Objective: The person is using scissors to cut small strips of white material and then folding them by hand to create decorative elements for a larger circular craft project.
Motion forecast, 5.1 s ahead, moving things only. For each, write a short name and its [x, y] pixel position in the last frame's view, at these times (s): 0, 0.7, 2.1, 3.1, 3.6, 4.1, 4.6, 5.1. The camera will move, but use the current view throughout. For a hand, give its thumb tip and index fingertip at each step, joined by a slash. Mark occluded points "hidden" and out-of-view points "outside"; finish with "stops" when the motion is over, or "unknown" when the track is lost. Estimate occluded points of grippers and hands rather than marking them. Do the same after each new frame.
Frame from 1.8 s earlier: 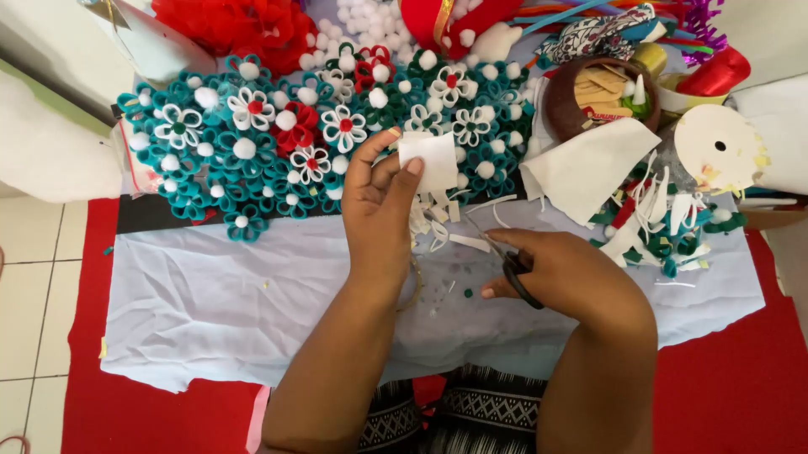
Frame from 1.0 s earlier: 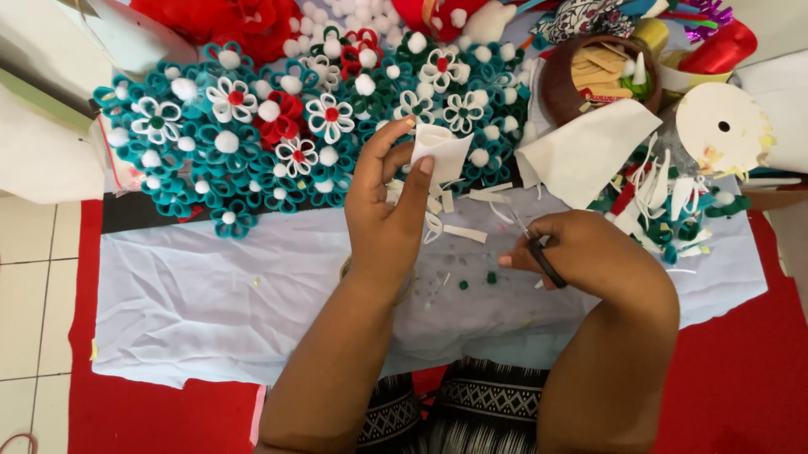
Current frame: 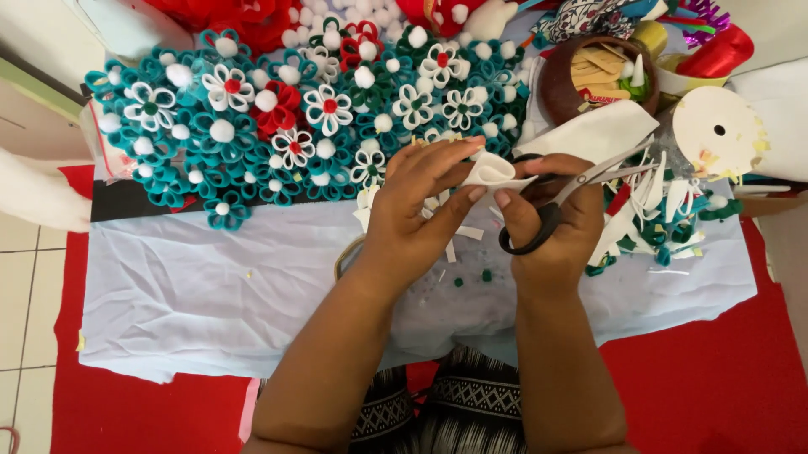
black-handled scissors: [567, 193] [573, 182] [570, 208] [552, 201] [559, 205] [570, 204] [548, 206] [543, 206]
folded white felt piece: [496, 174] [497, 181] [494, 196] [478, 180] [493, 193] [503, 196] [491, 184] [491, 186]
left hand: [478, 192]/[479, 145] [484, 188]/[482, 133] [461, 170]/[485, 146] [450, 157]/[460, 128] [469, 174]/[489, 135] [483, 188]/[501, 136] [481, 181]/[492, 167] [479, 180]/[480, 170]
right hand: [501, 188]/[533, 170] [506, 180]/[540, 172] [501, 199]/[539, 184] [487, 189]/[538, 174] [498, 182]/[549, 172] [519, 179]/[571, 173] [499, 187]/[544, 174] [492, 184]/[539, 170]

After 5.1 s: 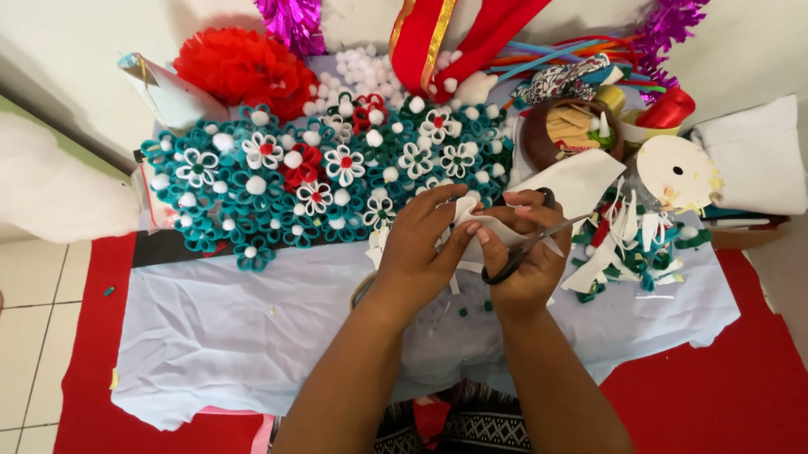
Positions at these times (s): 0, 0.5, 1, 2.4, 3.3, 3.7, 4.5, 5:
black-handled scissors: [529, 242] [522, 230] [525, 231] [529, 241] [562, 254] [536, 240] [531, 239] [517, 244]
folded white felt piece: [482, 226] [475, 214] [468, 217] [492, 214] [520, 219] [496, 216] [493, 217] [470, 207]
left hand: [471, 222]/[471, 213] [459, 214]/[455, 215] [450, 203]/[455, 218] [462, 226]/[486, 202] [450, 211]/[453, 181] [466, 226]/[435, 169] [475, 223]/[458, 177] [458, 211]/[438, 172]
right hand: [484, 224]/[522, 211] [487, 217]/[523, 204] [485, 212]/[527, 200] [476, 225]/[532, 210] [514, 229]/[571, 228] [491, 221]/[547, 216] [495, 211]/[543, 208] [478, 221]/[517, 216]

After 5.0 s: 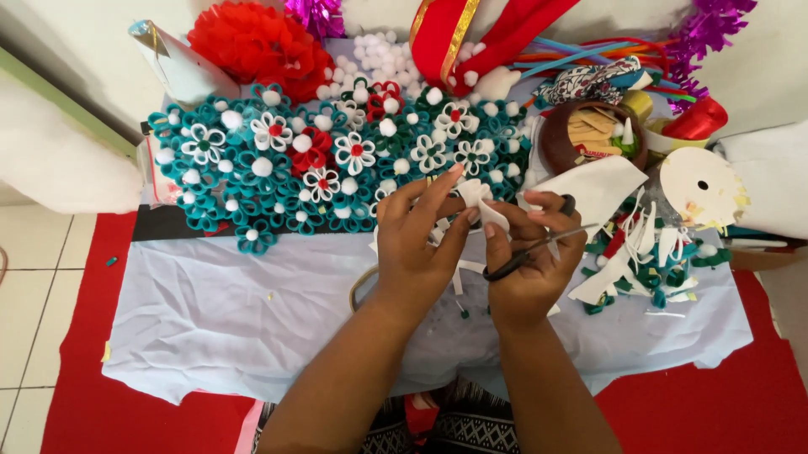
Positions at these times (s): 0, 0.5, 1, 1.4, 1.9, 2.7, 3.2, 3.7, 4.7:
black-handled scissors: [530, 248] [540, 243] [547, 236] [550, 219] [464, 246] [473, 240] [470, 236] [471, 236] [476, 233]
folded white felt piece: [484, 206] [489, 206] [490, 210] [453, 190] [435, 176] [442, 179] [440, 178] [440, 181] [450, 189]
left hand: [470, 209]/[454, 166] [470, 209]/[459, 169] [471, 213]/[449, 162] [426, 196]/[393, 151] [405, 189]/[360, 146] [415, 190]/[371, 148] [412, 189]/[369, 150] [414, 188]/[369, 147] [423, 195]/[387, 147]
right hand: [491, 221]/[533, 219] [498, 217]/[544, 213] [504, 211]/[552, 206] [507, 202]/[548, 191] [430, 266]/[442, 239] [441, 249]/[452, 234] [440, 244]/[453, 236] [436, 250]/[459, 191] [440, 238]/[463, 189]

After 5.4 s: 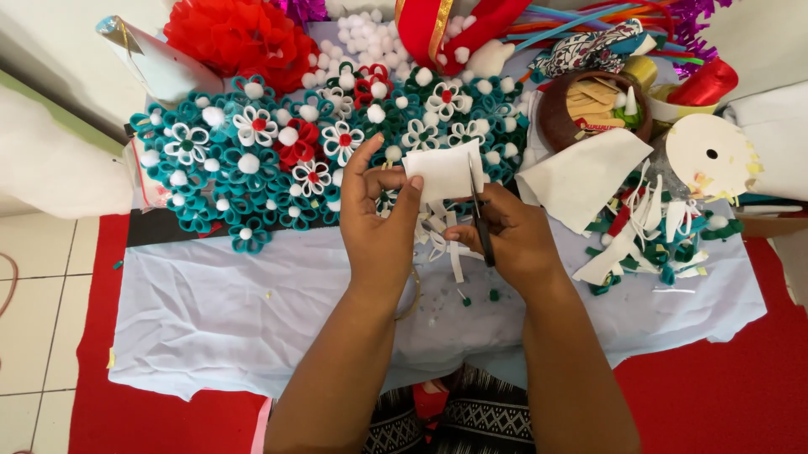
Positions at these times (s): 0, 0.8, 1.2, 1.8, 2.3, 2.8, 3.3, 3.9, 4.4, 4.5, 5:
black-handled scissors: [478, 212] [491, 215] [499, 212] [477, 250] [475, 232] [473, 227] [476, 227] [477, 223] [481, 228] [482, 225] [483, 219]
folded white felt piece: [443, 173] [461, 183] [451, 180] [429, 164] [443, 170] [443, 167] [447, 173] [450, 176] [456, 181] stops
left hand: [417, 181]/[377, 138] [432, 188]/[399, 141] [426, 187]/[392, 142] [405, 178]/[368, 145] [422, 181]/[385, 144] [421, 181]/[386, 145] [425, 184]/[391, 145] [429, 186]/[399, 148] [432, 187]/[405, 146] [439, 192]/[414, 148] [435, 190]/[411, 148]
right hand: [443, 224]/[454, 203] [449, 217]/[462, 199] [462, 216]/[481, 211] [448, 273]/[466, 248] [442, 246]/[461, 234] [440, 242]/[458, 232] [438, 241]/[466, 186] [443, 234]/[462, 201] [443, 238]/[467, 181] [443, 234]/[464, 181] [446, 228]/[469, 186]

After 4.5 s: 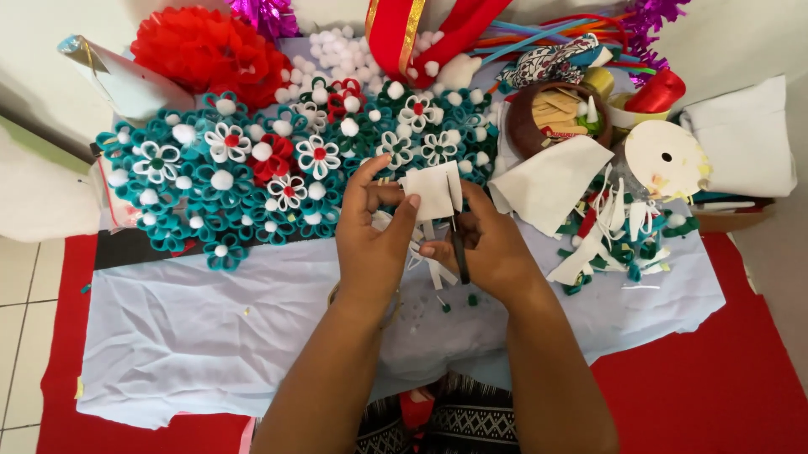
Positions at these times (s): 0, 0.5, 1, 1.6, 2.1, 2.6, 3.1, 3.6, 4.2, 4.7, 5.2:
black-handled scissors: [456, 231] [456, 225] [455, 220] [458, 223] [459, 234] [463, 230] [475, 275] [442, 244] [441, 238] [445, 238] [448, 230]
folded white felt piece: [431, 190] [429, 188] [426, 186] [428, 194] [432, 198] [431, 201] [411, 186] [413, 181] [412, 180] [419, 186] [423, 189]
left hand: [412, 200]/[386, 158] [408, 198]/[383, 159] [405, 194]/[380, 155] [409, 201]/[388, 159] [410, 203]/[380, 160] [415, 206]/[387, 161] [397, 194]/[368, 155] [397, 191]/[367, 158] [398, 191]/[368, 158] [403, 194]/[373, 159] [410, 198]/[384, 158]
right hand: [418, 241]/[437, 188] [421, 235]/[441, 193] [421, 235]/[445, 192] [423, 231]/[432, 189] [424, 238]/[436, 223] [423, 229]/[440, 222] [444, 293]/[457, 274] [411, 257]/[427, 243] [410, 252]/[428, 243] [410, 250]/[429, 238] [416, 244]/[432, 236]

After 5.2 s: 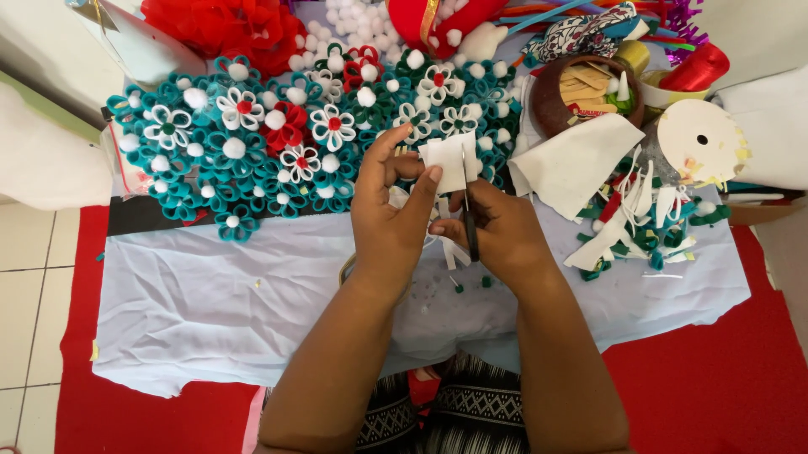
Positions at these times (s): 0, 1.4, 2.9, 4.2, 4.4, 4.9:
black-handled scissors: [468, 208] [491, 214] [518, 201] [467, 222] [466, 218] [476, 214]
folded white felt piece: [447, 163] [452, 172] [433, 171] [425, 163] [423, 163] [439, 168]
left hand: [433, 171]/[407, 128] [441, 175]/[417, 129] [435, 176]/[382, 120] [427, 171]/[378, 124] [425, 170]/[377, 125] [442, 176]/[400, 124]
right hand: [435, 221]/[452, 214] [453, 222]/[473, 216] [476, 196]/[497, 187] [436, 236]/[453, 224] [434, 236]/[452, 224] [443, 221]/[458, 212]

